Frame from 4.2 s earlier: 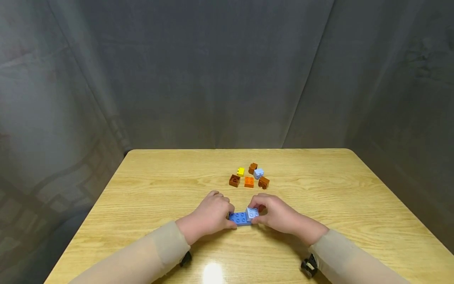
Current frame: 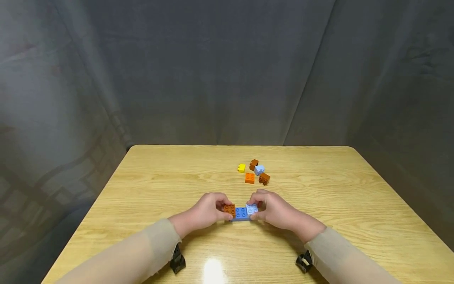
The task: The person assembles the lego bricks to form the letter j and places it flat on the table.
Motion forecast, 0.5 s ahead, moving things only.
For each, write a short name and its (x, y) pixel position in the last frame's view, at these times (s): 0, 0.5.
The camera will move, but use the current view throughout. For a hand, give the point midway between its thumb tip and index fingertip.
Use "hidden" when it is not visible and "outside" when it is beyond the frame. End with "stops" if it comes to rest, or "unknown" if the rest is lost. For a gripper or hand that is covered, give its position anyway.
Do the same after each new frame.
right hand: (251, 215) (253, 205)

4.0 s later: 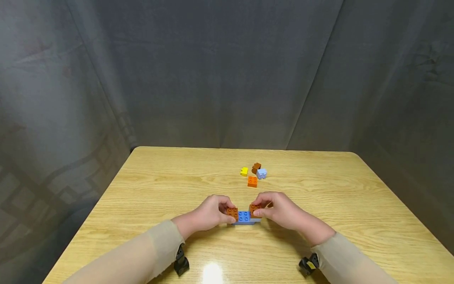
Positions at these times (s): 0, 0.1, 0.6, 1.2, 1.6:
right hand: (255, 213) (255, 213) (255, 213) (255, 217) (253, 197)

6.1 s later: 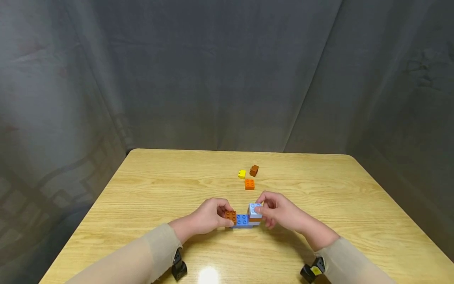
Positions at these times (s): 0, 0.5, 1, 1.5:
right hand: (259, 211) (259, 211) (259, 212) (264, 194)

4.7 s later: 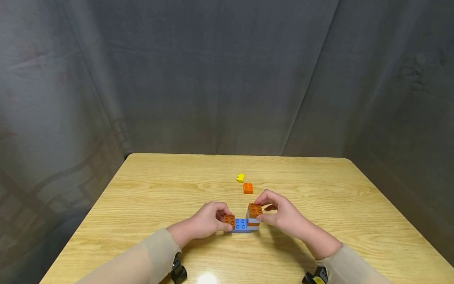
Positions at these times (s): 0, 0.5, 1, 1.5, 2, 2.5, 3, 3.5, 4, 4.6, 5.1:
orange square lego brick: (248, 189) (248, 189) (248, 189) (248, 189) (248, 189) (248, 189) (248, 189) (249, 189) (249, 188) (250, 189) (257, 192)
right hand: (257, 214) (258, 215) (259, 215) (258, 215) (258, 216) (270, 186) (261, 190) (251, 189) (251, 191) (253, 191) (259, 195)

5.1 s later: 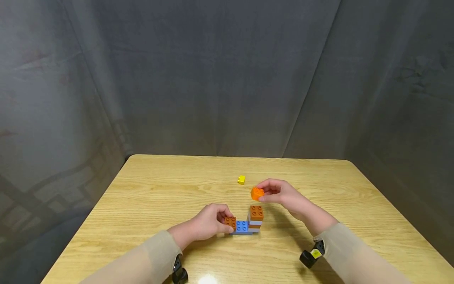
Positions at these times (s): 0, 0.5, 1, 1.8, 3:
orange square lego brick: (258, 193) (258, 205) (258, 207) stops
right hand: (260, 196) (261, 206) (261, 210) stops

